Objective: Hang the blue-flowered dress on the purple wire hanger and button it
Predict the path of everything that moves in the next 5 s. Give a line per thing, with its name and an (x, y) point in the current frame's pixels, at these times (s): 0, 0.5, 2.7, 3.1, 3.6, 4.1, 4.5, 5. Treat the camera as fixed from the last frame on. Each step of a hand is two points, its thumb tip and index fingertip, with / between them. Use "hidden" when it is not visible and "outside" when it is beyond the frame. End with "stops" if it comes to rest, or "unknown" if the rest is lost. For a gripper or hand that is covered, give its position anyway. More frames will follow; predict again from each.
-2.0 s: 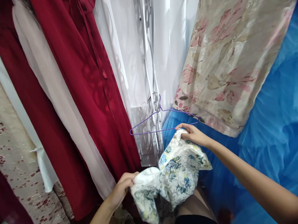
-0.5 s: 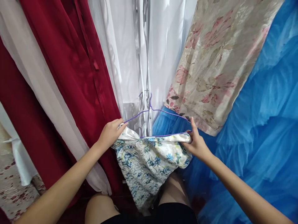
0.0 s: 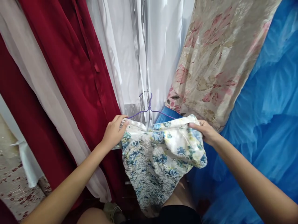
blue-flowered white dress: (155, 159) (151, 158) (136, 158) (136, 161) (137, 161) (141, 158) (137, 155) (141, 157)
purple wire hanger: (150, 114) (151, 114) (141, 118) stops
left hand: (128, 122)/(130, 118) (119, 126)/(127, 125) (124, 170)/(129, 163) (133, 172)/(130, 162) (118, 169)/(113, 168) (151, 177)/(150, 183) (149, 175)/(148, 179) (138, 123)/(141, 126)

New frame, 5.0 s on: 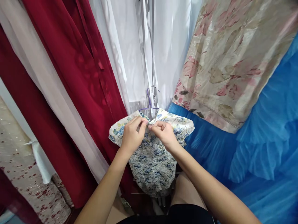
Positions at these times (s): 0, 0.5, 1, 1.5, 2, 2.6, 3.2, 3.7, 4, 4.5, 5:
blue-flowered white dress: (152, 156) (155, 142) (166, 172) (180, 212) (168, 202) (176, 155) (162, 157) (160, 148) (157, 143) (156, 152) (151, 158)
purple wire hanger: (150, 107) (150, 107) (150, 107) (150, 107) (150, 107) (150, 107) (149, 114) (149, 112) (149, 111) (150, 110) (150, 109)
left hand: (147, 120)/(149, 123) (111, 132)/(110, 135) (147, 158)/(152, 163) (175, 192)/(183, 193) (141, 199)/(139, 195) (153, 169)/(153, 170) (127, 152)/(128, 151) (121, 123)/(122, 124) (124, 116)/(127, 112) (124, 114)/(127, 117) (124, 123)/(128, 122)
right hand: (148, 126)/(153, 131) (149, 147)/(154, 152) (177, 160)/(176, 166) unknown

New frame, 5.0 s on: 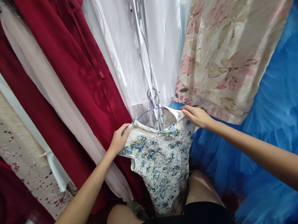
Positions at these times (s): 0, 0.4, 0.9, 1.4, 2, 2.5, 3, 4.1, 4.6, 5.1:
blue-flowered white dress: (160, 159) (170, 151) (126, 182) (160, 157) (161, 155) (165, 158) (164, 158) (167, 156) (171, 154) (171, 152)
purple wire hanger: (154, 111) (138, 116) (155, 109) (174, 101) (156, 114) (162, 111) stops
right hand: (182, 112)/(180, 112) (180, 106)/(183, 112) (170, 159)/(159, 130) (192, 130)/(195, 112) (193, 134)/(182, 114) (176, 161)/(174, 171) (174, 161)/(176, 167) (173, 121)/(174, 124) (177, 122)/(177, 124) (177, 116)/(177, 120)

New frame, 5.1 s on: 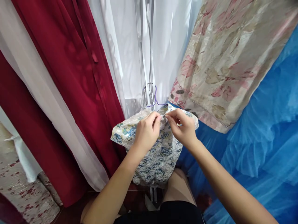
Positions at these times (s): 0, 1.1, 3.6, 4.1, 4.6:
blue-flowered white dress: (156, 152) (154, 152) (182, 221) (167, 213) (155, 207)
left hand: (161, 118)/(161, 122) (114, 133)/(113, 140) (194, 185)/(191, 196) unknown
right hand: (168, 117)/(167, 120) (156, 150)/(158, 153) unknown

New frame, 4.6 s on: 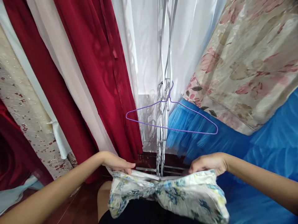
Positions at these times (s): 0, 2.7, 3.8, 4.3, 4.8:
blue-flowered white dress: (168, 194) (164, 150) hidden hidden (156, 152)
purple wire hanger: (170, 113) (170, 113) hidden hidden (163, 107)
left hand: (135, 168)/(130, 183) (125, 125)/(133, 123) unknown
right hand: (187, 172)/(194, 184) (209, 117)/(197, 121) (240, 197)/(190, 171) (233, 197)/(198, 177) (188, 174)/(185, 186)

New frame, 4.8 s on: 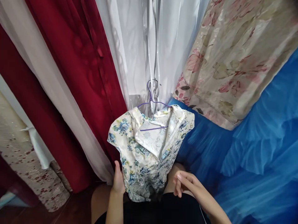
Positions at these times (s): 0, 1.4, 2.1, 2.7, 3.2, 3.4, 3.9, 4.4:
blue-flowered white dress: (147, 152) (152, 145) (151, 145) (151, 147) (151, 147) (150, 148) stops
left hand: (124, 158)/(134, 154) (155, 166)/(155, 164) (157, 165)/(157, 168) (160, 171)/(163, 172) (158, 181)/(164, 183) (158, 183)/(165, 186) (158, 186)/(162, 187) (160, 189)/(164, 187)
right hand: (177, 173)/(175, 185) (154, 164)/(156, 172) (158, 161)/(159, 169) (161, 160)/(162, 169) (162, 155)/(160, 163) (160, 150)/(158, 156) (156, 130)/(155, 136) (153, 117)/(153, 122)

